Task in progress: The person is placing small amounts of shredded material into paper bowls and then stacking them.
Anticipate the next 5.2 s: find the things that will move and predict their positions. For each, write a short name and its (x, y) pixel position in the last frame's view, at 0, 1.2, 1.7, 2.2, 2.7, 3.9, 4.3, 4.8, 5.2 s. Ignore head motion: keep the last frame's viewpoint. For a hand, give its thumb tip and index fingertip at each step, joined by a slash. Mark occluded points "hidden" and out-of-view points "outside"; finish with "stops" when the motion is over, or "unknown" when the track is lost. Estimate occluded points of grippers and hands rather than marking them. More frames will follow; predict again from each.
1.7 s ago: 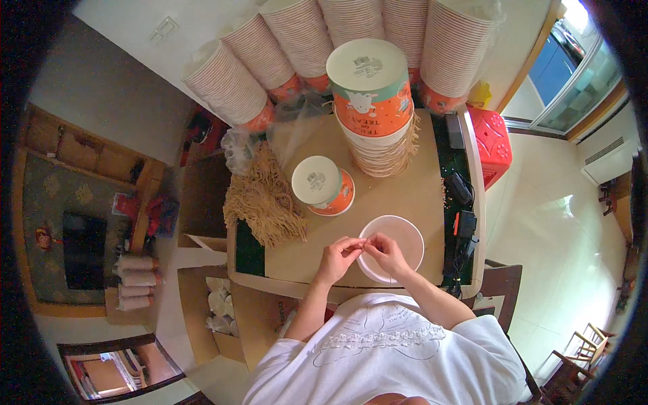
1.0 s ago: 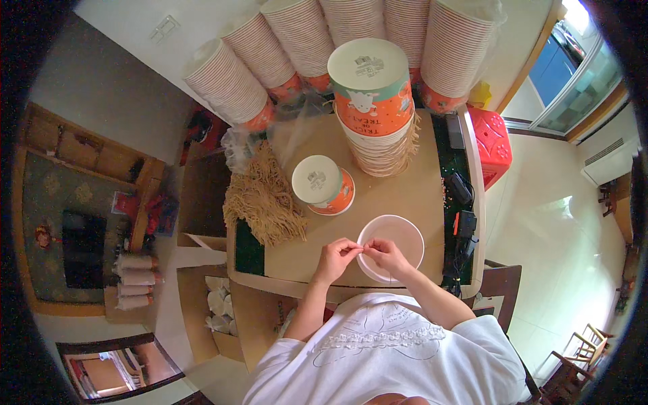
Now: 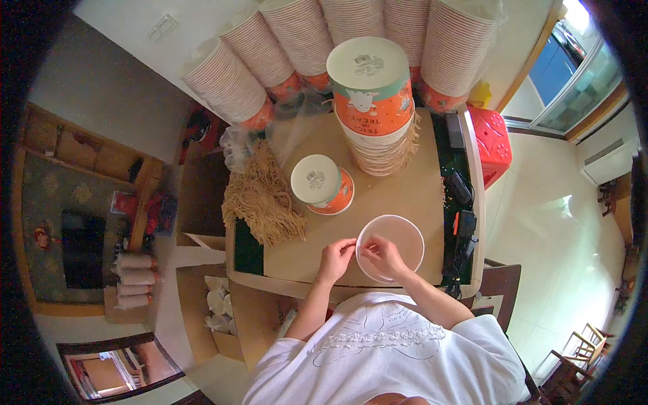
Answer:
left hand: (353, 246)/(356, 240) (354, 256)/(357, 250) (355, 255)/(353, 253) (347, 254)/(347, 245) (355, 255)/(354, 248) (354, 255)/(356, 250) (355, 254)/(355, 252) (353, 243)/(354, 241) (354, 241)/(356, 239)

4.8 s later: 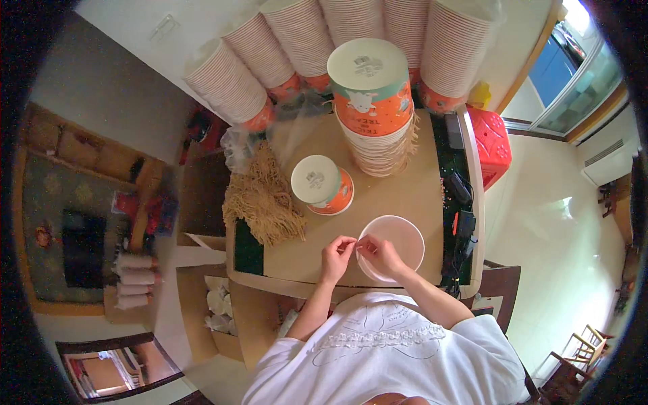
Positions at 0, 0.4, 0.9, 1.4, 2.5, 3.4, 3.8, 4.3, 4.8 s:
paper bucket with white interior: (391, 249) (390, 248) (393, 248) (393, 248) (386, 266) (383, 270) (372, 273) (381, 272) (382, 266)
piece of brown twine: (357, 244) (357, 245) (362, 242) (363, 240) (366, 240) (369, 237) (361, 242) (366, 234) (353, 248)
left hand: (352, 244)/(353, 241) (354, 242)/(355, 239) (357, 242)/(359, 240) (359, 241)/(361, 240) (359, 250)/(355, 246) (364, 243)/(358, 245) (340, 231)/(342, 235) (365, 241)/(363, 237) (349, 233)/(350, 235)
right hand: (361, 251)/(360, 247) (358, 254)/(357, 252) (363, 246)/(363, 242) (366, 244)/(365, 244) (376, 236)/(378, 234) (378, 231)/(379, 229) (375, 238)/(375, 236) (369, 231)/(369, 230) (355, 251)/(354, 244)

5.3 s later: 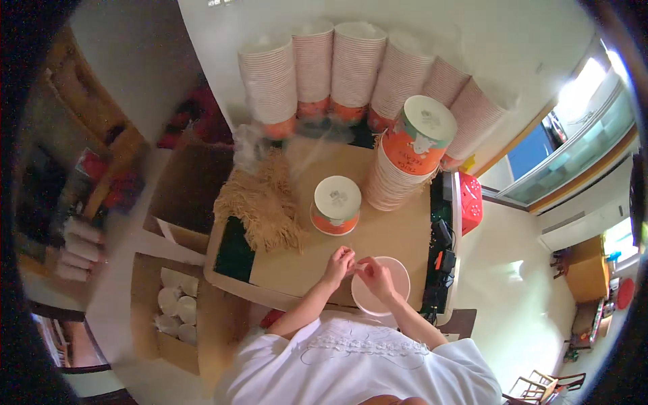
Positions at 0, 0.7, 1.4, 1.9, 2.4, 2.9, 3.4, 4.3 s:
piece of brown twine: (353, 267) (361, 270) (370, 273) (353, 274) (326, 273) stops
left hand: (353, 251)/(353, 255) (356, 250)/(356, 253) (362, 256)/(363, 258) (358, 260)/(358, 263) (364, 260)/(364, 260) stops
right hand: (358, 272)/(360, 265) (357, 270)/(361, 266) (379, 277)/(380, 275) (353, 283)/(351, 277) (366, 251)/(367, 249) (360, 247)/(366, 250) stops

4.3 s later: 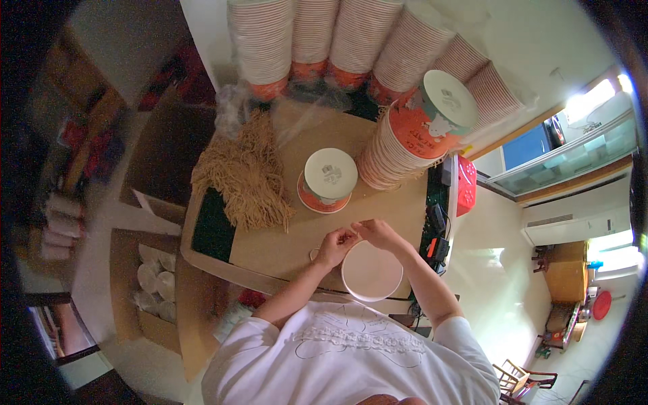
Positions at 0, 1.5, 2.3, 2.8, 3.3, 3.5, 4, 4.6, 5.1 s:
piece of brown twine: (313, 252) (314, 253) (313, 253) (348, 244) stops
left hand: (357, 239)/(353, 240) (356, 237)/(353, 239) (354, 237)/(351, 239) (347, 248)/(344, 245) (352, 241)/(350, 241) stops
right hand: (357, 227)/(361, 232) (360, 233)/(362, 234) (360, 231)/(362, 231) (360, 234)/(360, 232) (360, 238)/(361, 236) (361, 241)/(361, 239) stops

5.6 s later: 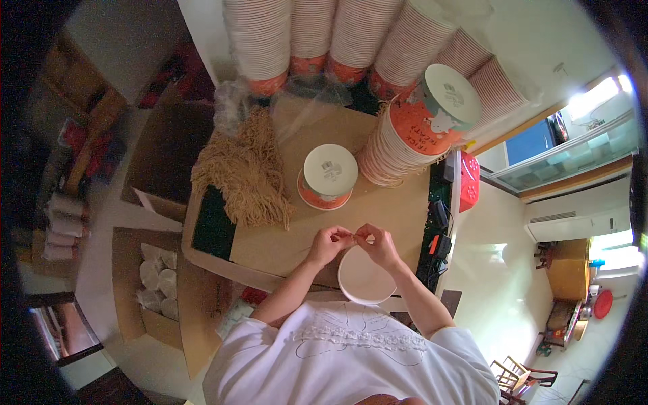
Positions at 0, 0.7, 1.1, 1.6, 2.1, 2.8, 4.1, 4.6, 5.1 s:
piece of brown twine: (351, 237) (350, 236) (351, 234) (345, 236) (347, 240) (349, 240) (338, 252) (342, 247) (349, 240)
left hand: (352, 239)/(350, 235) (350, 240)/(348, 236) (348, 236)/(350, 231) (342, 237)/(343, 235) (342, 239)/(343, 235) (351, 242)/(347, 238) (339, 234)/(340, 234) (342, 234)/(344, 233) (350, 244)/(350, 240)

